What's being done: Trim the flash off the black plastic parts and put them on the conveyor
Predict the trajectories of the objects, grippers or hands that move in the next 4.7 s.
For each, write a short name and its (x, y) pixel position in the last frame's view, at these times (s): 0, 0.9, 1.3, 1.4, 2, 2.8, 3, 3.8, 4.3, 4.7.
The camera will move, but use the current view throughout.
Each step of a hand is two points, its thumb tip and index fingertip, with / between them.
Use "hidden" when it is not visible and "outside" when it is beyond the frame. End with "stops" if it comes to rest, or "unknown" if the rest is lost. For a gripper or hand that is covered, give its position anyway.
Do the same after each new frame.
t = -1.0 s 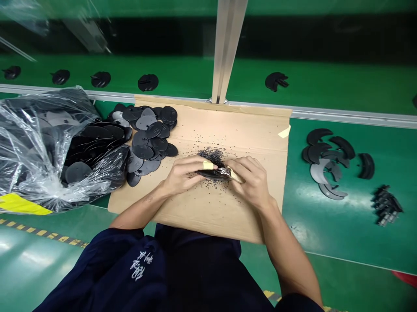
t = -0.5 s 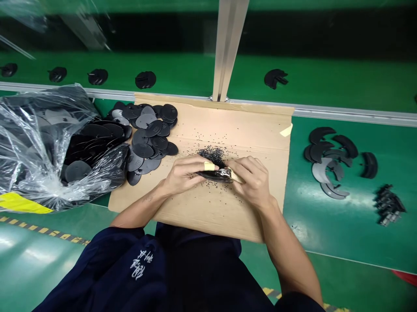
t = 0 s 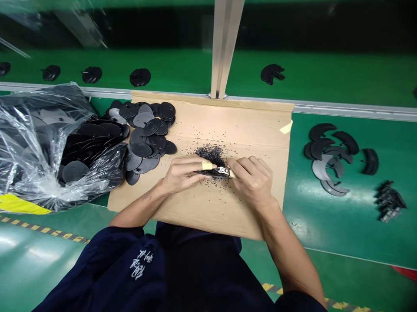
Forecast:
yellow-handled cutters: (226, 172) (229, 174) (233, 169) (242, 161) (242, 161) (272, 150) (257, 159) (249, 162) (232, 158) (233, 163)
black plastic disc: (211, 173) (210, 169) (206, 143) (195, 107) (172, 81) stops
curved black plastic part: (272, 73) (272, 73) (272, 73) (272, 73) (272, 73) (244, 142) (235, 159) hidden hidden hidden
black plastic disc: hidden hidden hidden hidden hidden hidden hidden (221, 163) (207, 158) (208, 161)
left hand: (213, 174)/(218, 167) (212, 177)/(216, 162) (202, 134)/(203, 137) (191, 101)/(194, 103) (247, 111)/(241, 116) (246, 139)/(248, 140) (202, 132)/(205, 135) (209, 158)/(220, 159) (204, 153)/(208, 139) (207, 157)/(213, 148)
right hand: (231, 162)/(225, 161) (226, 168)/(220, 165) (237, 163)/(227, 159) (242, 158)/(234, 154) (242, 160)/(238, 154) (255, 148)/(253, 136) (240, 162)/(238, 155) (229, 162)/(233, 161) (213, 155)/(218, 155) (215, 159)/(218, 153)

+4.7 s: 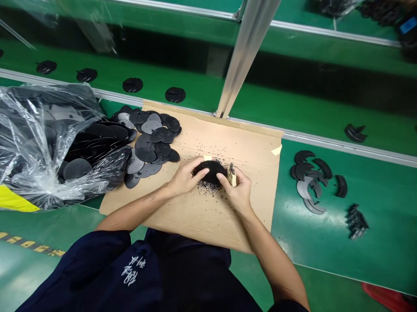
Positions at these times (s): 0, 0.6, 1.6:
yellow-handled cutters: (232, 176) (228, 183) (223, 180)
left hand: (209, 168)/(215, 161) (213, 179)/(217, 170) (213, 180)/(212, 175)
right hand: (217, 171)/(219, 166) (216, 178)/(213, 176) (223, 177)/(214, 168)

